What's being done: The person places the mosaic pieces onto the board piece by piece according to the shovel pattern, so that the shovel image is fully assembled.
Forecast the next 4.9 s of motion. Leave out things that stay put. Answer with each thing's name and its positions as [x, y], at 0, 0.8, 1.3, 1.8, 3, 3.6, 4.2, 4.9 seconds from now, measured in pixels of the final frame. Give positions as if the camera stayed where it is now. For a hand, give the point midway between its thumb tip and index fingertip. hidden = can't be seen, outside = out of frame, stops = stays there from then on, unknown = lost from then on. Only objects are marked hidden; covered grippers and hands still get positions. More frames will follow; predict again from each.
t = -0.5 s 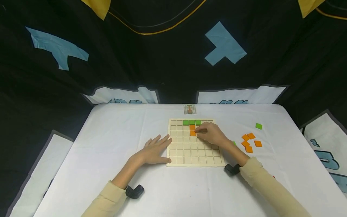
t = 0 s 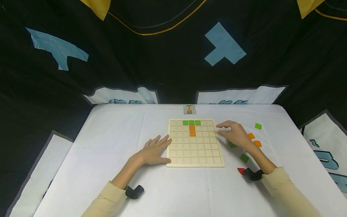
orange square tile: [252, 136] [252, 136] [251, 136] [251, 136] [224, 131] [202, 135] [195, 139] [193, 139]
right hand: [213, 129] [244, 136] [245, 135] [245, 136] [219, 130] [196, 135] [190, 138] [188, 139]

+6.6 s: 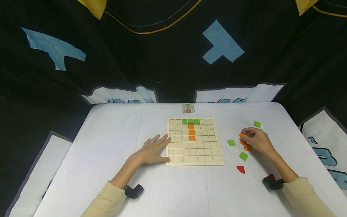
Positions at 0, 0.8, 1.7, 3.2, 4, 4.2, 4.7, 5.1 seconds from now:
orange square tile: [243, 135] [243, 135] [225, 135] [194, 145] stops
right hand: [237, 134] [236, 135] [219, 134] [188, 144] [187, 144] [187, 144] [200, 141] [224, 135]

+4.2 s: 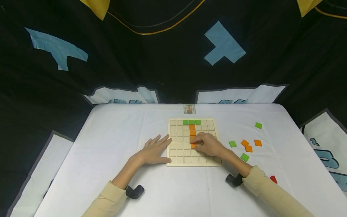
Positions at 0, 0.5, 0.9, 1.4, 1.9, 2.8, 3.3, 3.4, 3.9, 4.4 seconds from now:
orange square tile: [258, 143] [258, 143] [258, 143] [258, 143] [258, 143] [254, 139] [228, 139] [223, 139] [204, 144] [202, 145]
right hand: [188, 145] [201, 142] [226, 136] [246, 140] [252, 143] [248, 140] [224, 138] [219, 139] [200, 143] [197, 145]

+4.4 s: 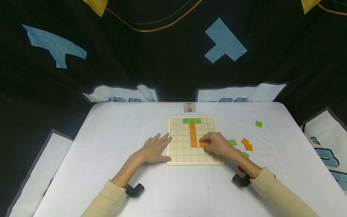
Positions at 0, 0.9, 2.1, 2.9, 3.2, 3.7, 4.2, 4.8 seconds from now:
orange square tile: [245, 142] [245, 142] [245, 141] [245, 141] [244, 140] [234, 135] [214, 135] [197, 139]
right hand: [197, 144] [198, 144] [239, 140] [239, 140] [237, 140] [227, 134] [208, 134] [191, 139]

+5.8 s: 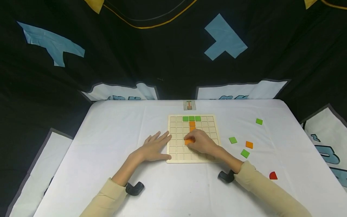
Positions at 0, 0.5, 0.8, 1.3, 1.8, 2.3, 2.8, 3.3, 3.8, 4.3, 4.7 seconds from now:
orange square tile: [249, 145] [249, 145] [249, 145] [249, 145] [249, 145] [249, 145] [249, 144] [249, 144] [241, 139] [222, 139] [209, 143]
right hand: [182, 142] [181, 142] [183, 142] [201, 136] [229, 136] [243, 142] [244, 144] [244, 144] [237, 140] [218, 139] [206, 143]

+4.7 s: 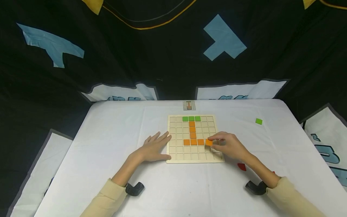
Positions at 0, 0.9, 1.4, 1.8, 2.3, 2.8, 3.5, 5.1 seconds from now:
orange square tile: [209, 143] [197, 149] stops
right hand: [205, 143] [193, 148] [191, 149] [190, 149] [190, 149] [196, 144] [228, 138] [224, 138]

